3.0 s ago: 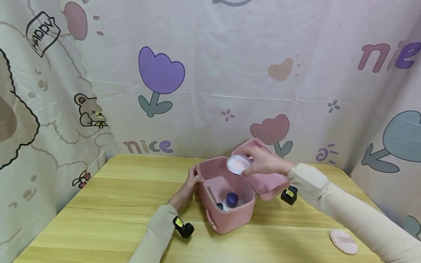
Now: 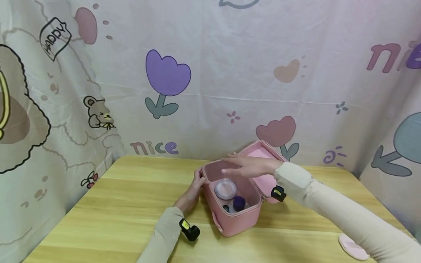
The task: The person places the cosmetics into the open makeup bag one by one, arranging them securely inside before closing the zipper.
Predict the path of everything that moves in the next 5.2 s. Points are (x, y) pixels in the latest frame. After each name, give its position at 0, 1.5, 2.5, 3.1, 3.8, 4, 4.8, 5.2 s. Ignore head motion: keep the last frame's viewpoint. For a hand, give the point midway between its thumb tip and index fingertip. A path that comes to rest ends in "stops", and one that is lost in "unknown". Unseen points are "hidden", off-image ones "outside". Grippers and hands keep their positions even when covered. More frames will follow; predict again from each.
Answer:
dark eyeshadow palette: hidden (362, 217) (362, 217) (362, 217) (357, 213) (358, 212) (360, 197) (355, 188)
right hand: (219, 167) (347, 160) (363, 187) (361, 196) (354, 210) (358, 211) (360, 196) (353, 186)

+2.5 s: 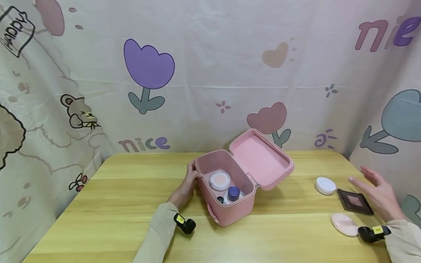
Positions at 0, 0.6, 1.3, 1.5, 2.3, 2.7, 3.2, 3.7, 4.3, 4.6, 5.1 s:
dark eyeshadow palette: (355, 202) (355, 202) (352, 199) (353, 198) (355, 183) (350, 175) (344, 173) (338, 168) (329, 173) (333, 172) (328, 170)
right hand: (358, 173) (356, 181) (349, 196) (353, 197) (355, 182) (348, 172) (340, 169) (333, 167) (326, 172) (329, 171) (326, 169)

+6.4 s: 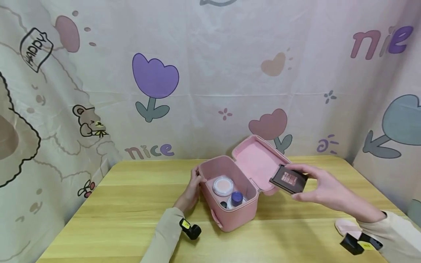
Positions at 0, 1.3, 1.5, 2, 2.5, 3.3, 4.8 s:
dark eyeshadow palette: (289, 180) (262, 173) (258, 170) (245, 165) (235, 160) (225, 163) (222, 183)
right hand: (287, 183) (258, 176) (254, 172) (242, 168) (231, 165) (220, 165) (220, 160)

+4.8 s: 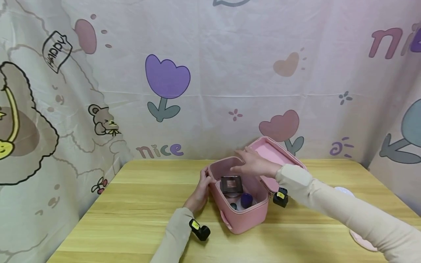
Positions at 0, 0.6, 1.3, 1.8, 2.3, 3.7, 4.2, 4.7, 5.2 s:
pink powder puff: (362, 241) (362, 241) (362, 241) (362, 241) (362, 241) (362, 241) (360, 222) (357, 218) (351, 213)
right hand: (230, 160) (239, 154) (301, 145) (341, 165) (365, 195) (355, 226) (354, 221) (350, 219) (348, 220)

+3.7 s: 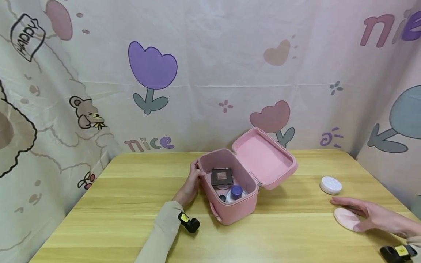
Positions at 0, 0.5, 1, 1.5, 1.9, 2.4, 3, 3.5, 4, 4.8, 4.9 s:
pink powder puff: (347, 219) (346, 216) (343, 212) (339, 208) (338, 205) (338, 205) (336, 204) (334, 202) (330, 196) (325, 191) (325, 191)
right hand: (342, 216) (341, 211) (337, 210) (335, 210) (334, 207) (336, 203) (335, 204) (334, 201) (330, 197) (325, 194) (325, 195)

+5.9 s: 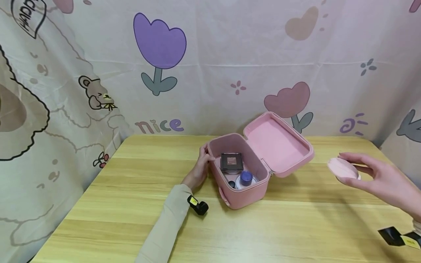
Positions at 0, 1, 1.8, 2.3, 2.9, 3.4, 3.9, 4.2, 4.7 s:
pink powder puff: (343, 169) (320, 155) (292, 146) (275, 144) (256, 140) (247, 139) (238, 139) (234, 140) (232, 147)
right hand: (340, 169) (317, 156) (287, 147) (271, 145) (251, 141) (244, 140) (235, 140) (230, 141) (227, 145)

